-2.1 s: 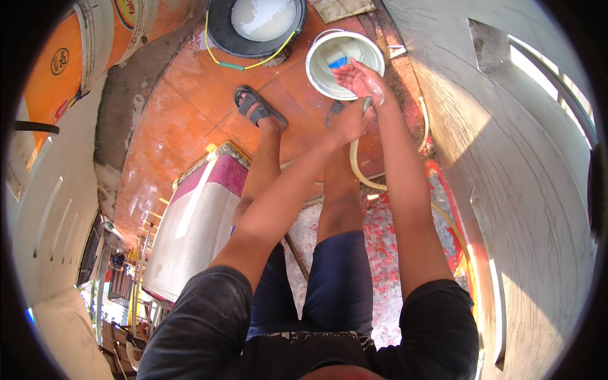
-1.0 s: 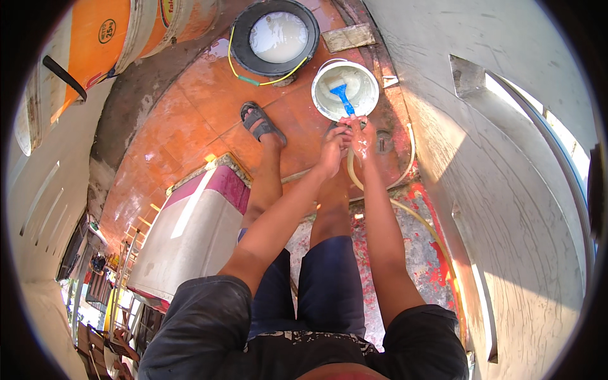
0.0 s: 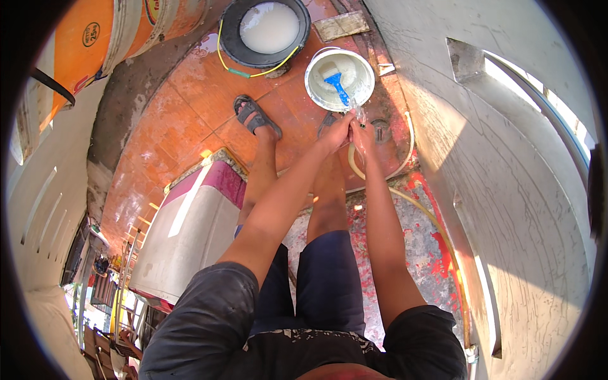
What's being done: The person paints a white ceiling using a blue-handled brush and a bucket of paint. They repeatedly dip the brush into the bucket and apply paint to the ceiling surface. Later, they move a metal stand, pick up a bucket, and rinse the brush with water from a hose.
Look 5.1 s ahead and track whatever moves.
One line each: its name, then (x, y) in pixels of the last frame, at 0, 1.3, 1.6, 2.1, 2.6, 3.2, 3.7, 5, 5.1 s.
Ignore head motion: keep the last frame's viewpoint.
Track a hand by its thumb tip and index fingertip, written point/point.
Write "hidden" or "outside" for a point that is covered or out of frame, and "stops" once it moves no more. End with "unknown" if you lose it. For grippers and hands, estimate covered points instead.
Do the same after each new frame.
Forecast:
black bucket with yellow handle: (265, 31) (271, 24) (268, 10) outside outside outside outside outside outside
yellow water hose: (354, 167) (371, 126) stops
left hand: (352, 113)/(360, 122) (257, 53)/(255, 51) (260, 22)/(256, 18) outside (274, 82)/(276, 79) (307, 71)/(310, 72) (312, 68)/(314, 68) outside outside
right hand: (348, 120)/(345, 129) (301, 46)/(306, 44) (312, 12)/(313, 11) (282, 8)/outside outside outside unknown

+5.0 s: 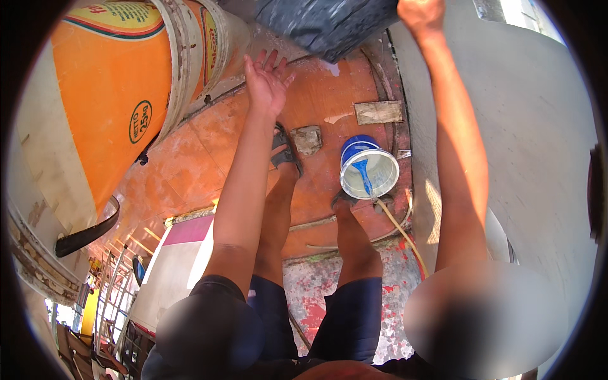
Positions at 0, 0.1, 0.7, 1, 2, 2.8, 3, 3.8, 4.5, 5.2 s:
black bucket with yellow handle: (323, 23) (320, 30) (352, 103) (357, 159) (215, 305) (195, 271) (208, 257) (224, 255) (232, 276) (218, 346)
yellow water hose: (395, 223) (395, 223) (395, 223) (395, 223) (395, 223) (395, 223) (371, 208) (365, 269) (373, 238) hidden
left hand: (247, 58)/(268, 55) (251, 57)/(276, 56) (292, 118)/(317, 109) (276, 177)/(293, 164) (223, 329)/(199, 316) (204, 313)/(185, 299) (212, 301)/(194, 286) (217, 304)/(200, 285) (233, 321)/(214, 304) (230, 357)/(210, 345)
right hand: outside (365, 18)/(365, 12) (368, 184)/(360, 176) (378, 223)/(368, 217) (269, 321)/(266, 293) (383, 209)/(386, 208) (370, 194)/(376, 187) (377, 211)/(388, 201) (379, 206)/(388, 195) (272, 370)/(260, 348)

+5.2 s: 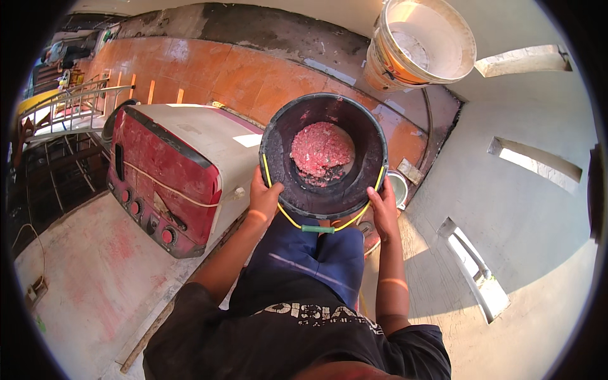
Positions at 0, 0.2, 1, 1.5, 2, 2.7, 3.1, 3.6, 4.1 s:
black bucket with yellow handle: (323, 156) (310, 139) (327, 42) outside outside (129, 13) (137, 2) (111, 17) (105, 16)
left hand: (281, 187)/(275, 163) (269, 168)/(260, 146) (173, 115)/(173, 108) (129, 132)/(129, 129) (94, 79)/(93, 77) (91, 100)/(92, 100) (78, 57)/(78, 56) (80, 92)/(80, 92) (71, 75)/(72, 75)
right hand: (372, 190)/(373, 172) (352, 173)/(355, 158) (371, 53)/(370, 46) outside outside outside outside (115, 8)/(117, 6) (107, 10)/(109, 8)

